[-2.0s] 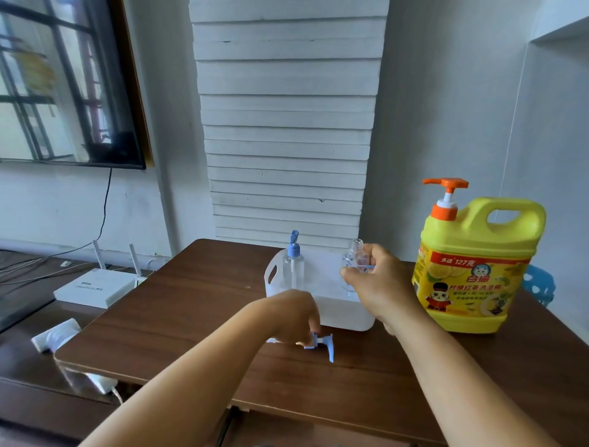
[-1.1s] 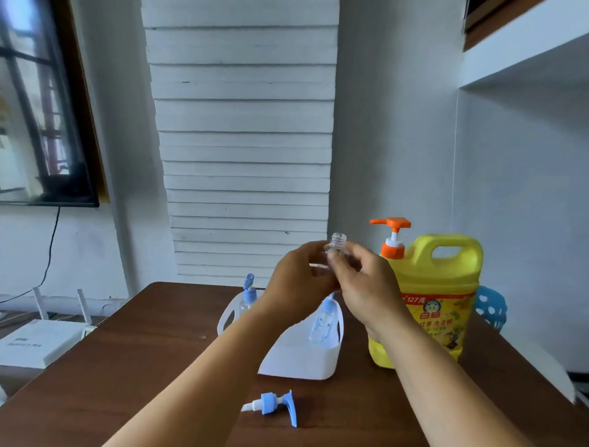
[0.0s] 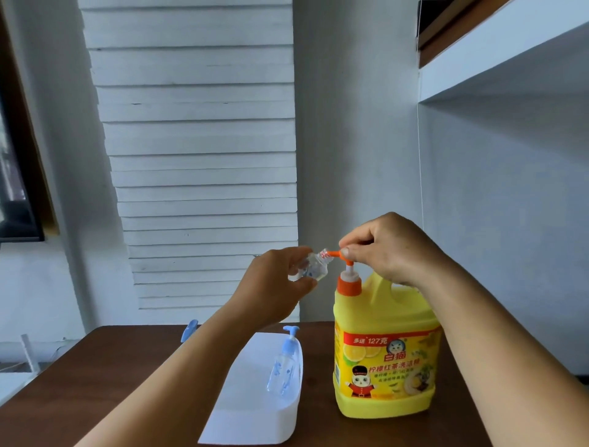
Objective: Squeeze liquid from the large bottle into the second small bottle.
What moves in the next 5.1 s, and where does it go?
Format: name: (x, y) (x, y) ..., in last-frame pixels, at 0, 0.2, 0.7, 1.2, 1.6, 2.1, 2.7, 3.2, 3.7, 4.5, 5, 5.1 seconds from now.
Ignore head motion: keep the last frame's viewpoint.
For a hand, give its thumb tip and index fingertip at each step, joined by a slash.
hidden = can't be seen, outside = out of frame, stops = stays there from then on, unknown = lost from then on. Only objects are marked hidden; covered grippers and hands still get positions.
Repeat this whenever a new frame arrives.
left hand: (317, 271)/(317, 241) (318, 270)/(319, 242) (320, 269)/(319, 239) (319, 272)/(318, 242) (318, 273)/(317, 241) (316, 273)/(317, 242) (318, 282)/(317, 250) (317, 283)/(317, 253) (318, 280)/(318, 253) (318, 282)/(319, 258) stops
right hand: (341, 246)/(337, 250) (339, 252)/(332, 248) (337, 255)/(329, 251) (337, 256)/(329, 252) (337, 255)/(329, 251) (337, 256)/(329, 254) (337, 267)/(329, 262) stops

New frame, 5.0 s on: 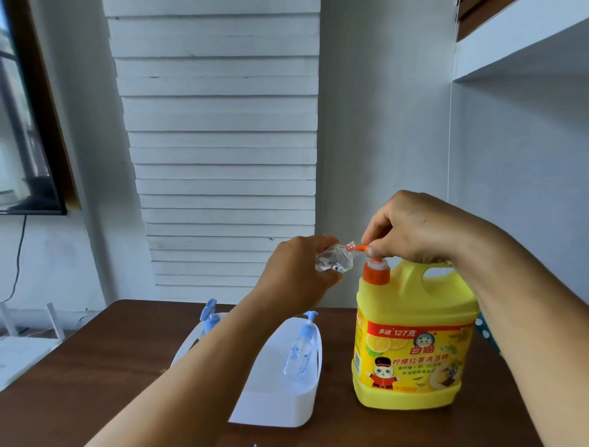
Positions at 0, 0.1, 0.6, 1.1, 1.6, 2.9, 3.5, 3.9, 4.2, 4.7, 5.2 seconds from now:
left hand: (343, 267)/(345, 244) (343, 269)/(345, 244) (343, 268)/(344, 241) (343, 268)/(342, 237) (344, 268)/(344, 240) (342, 258)/(342, 230) (342, 266)/(345, 243) stops

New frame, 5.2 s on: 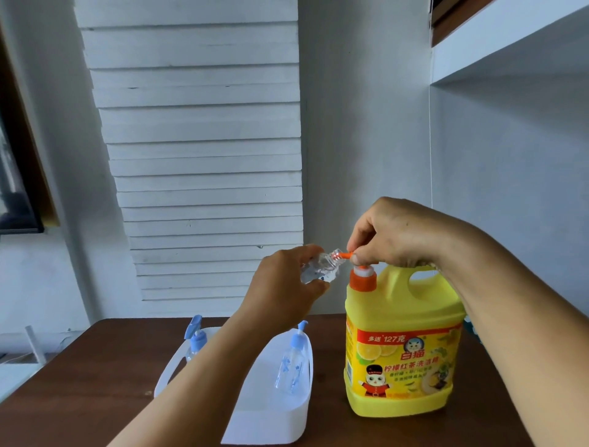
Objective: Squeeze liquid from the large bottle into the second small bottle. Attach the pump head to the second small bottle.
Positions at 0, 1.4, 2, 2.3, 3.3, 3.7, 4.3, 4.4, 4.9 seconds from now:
small clear plastic bottle: (320, 267) (321, 261) (321, 260) (320, 268) (323, 277) (316, 277) (233, 320) (215, 344) outside
left hand: (330, 277)/(330, 251) (331, 272)/(331, 248) (331, 272)/(329, 246) (330, 279)/(327, 250) (338, 286)/(320, 261) (331, 284)/(312, 261) (245, 330)/(230, 301) (227, 354)/(215, 322) outside/(165, 414)
right hand: (348, 260)/(343, 257) (351, 252)/(347, 250) (349, 251)/(347, 249) (348, 262)/(343, 258) (351, 244)/(345, 246) (350, 245)/(347, 247) (249, 306)/(251, 287) (231, 347)/(231, 327) outside

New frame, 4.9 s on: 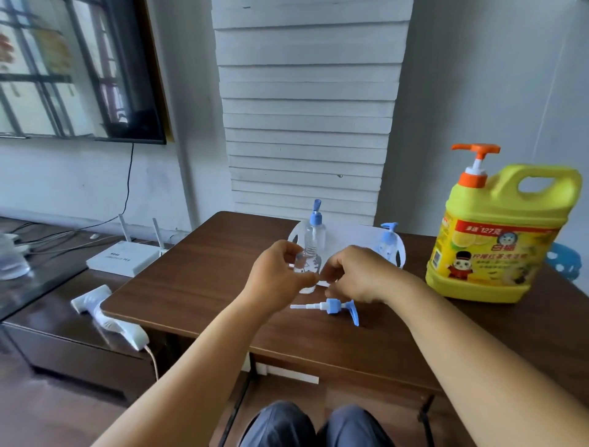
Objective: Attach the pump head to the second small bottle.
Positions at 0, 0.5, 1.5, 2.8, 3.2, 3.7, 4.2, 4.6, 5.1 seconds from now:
small clear plastic bottle: (306, 269) (292, 276) (310, 277) (325, 262) (332, 262) (333, 259) (335, 234) (340, 246) hidden
blue pump head with tube: (337, 307) (334, 292) (342, 206) (330, 227) (342, 225) (338, 224) (352, 193) (348, 218) (341, 234)
left hand: (318, 277)/(304, 251) (304, 287)/(292, 263) (319, 283)/(311, 255) (336, 268)/(328, 241) (343, 268)/(336, 241) (342, 264)/(340, 238) (345, 245)/(326, 211) (342, 241)/(335, 221) (339, 240)/(345, 228)
right hand: (327, 291)/(320, 279) (334, 296)/(329, 290) (336, 204)/(334, 199) (321, 238)/(320, 235) (328, 236)/(320, 232) (328, 236)/(325, 230) (337, 205)/(338, 203) (343, 230)/(340, 230) (386, 217)/(378, 197)

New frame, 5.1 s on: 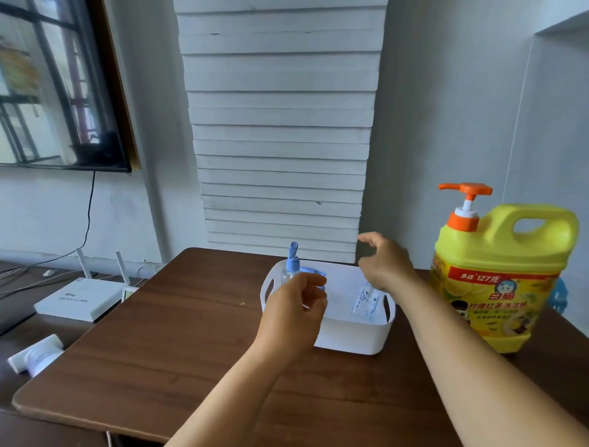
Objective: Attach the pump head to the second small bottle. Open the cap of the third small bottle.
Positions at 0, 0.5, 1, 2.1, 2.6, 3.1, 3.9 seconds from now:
small clear plastic bottle: (366, 300) (374, 292) (379, 275) (365, 291) (359, 292) (359, 289) (408, 261)
blue pump head with tube: (374, 268) (373, 267) (366, 235) (361, 235) (346, 237) (352, 235) (355, 337)
left hand: (320, 292)/(327, 277) (333, 280)/(336, 270) (375, 252)/(375, 243) (361, 244)/(370, 245) (364, 242)/(346, 240) (364, 238)/(357, 242) (363, 333)/(353, 335)
right hand: (370, 258)/(361, 234) (375, 253)/(366, 250) (367, 236)/(359, 212) (341, 290)/(342, 261) (335, 293)/(339, 264) (336, 292)/(341, 263) (384, 254)/(390, 240)

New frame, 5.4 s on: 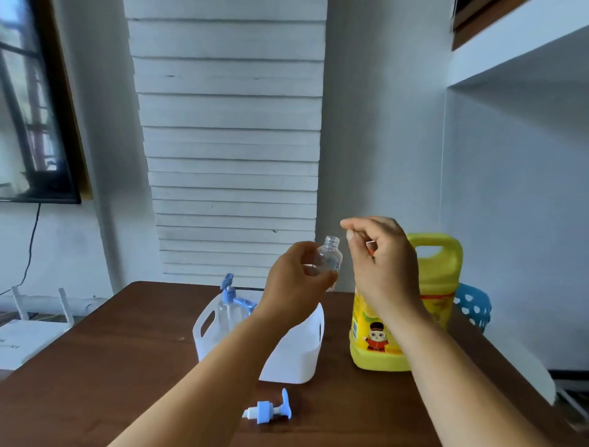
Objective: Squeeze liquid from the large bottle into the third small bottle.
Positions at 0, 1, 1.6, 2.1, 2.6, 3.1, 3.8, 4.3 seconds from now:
small clear plastic bottle: (326, 262) (337, 232) (337, 238) stops
left hand: (335, 270)/(325, 248) (343, 233)/(343, 208) (343, 240)/(344, 214) (342, 242)/(341, 215) (345, 243)/(346, 225) (347, 239)/(347, 221) (345, 244)/(347, 225) (347, 244)/(347, 226)
right hand: (353, 230)/(344, 220) (366, 219)/(361, 216) (363, 230)/(357, 226) (362, 231)/(357, 228) (364, 229)/(358, 226) (364, 223)/(359, 221) (363, 230)/(357, 227) (363, 228)/(359, 226)

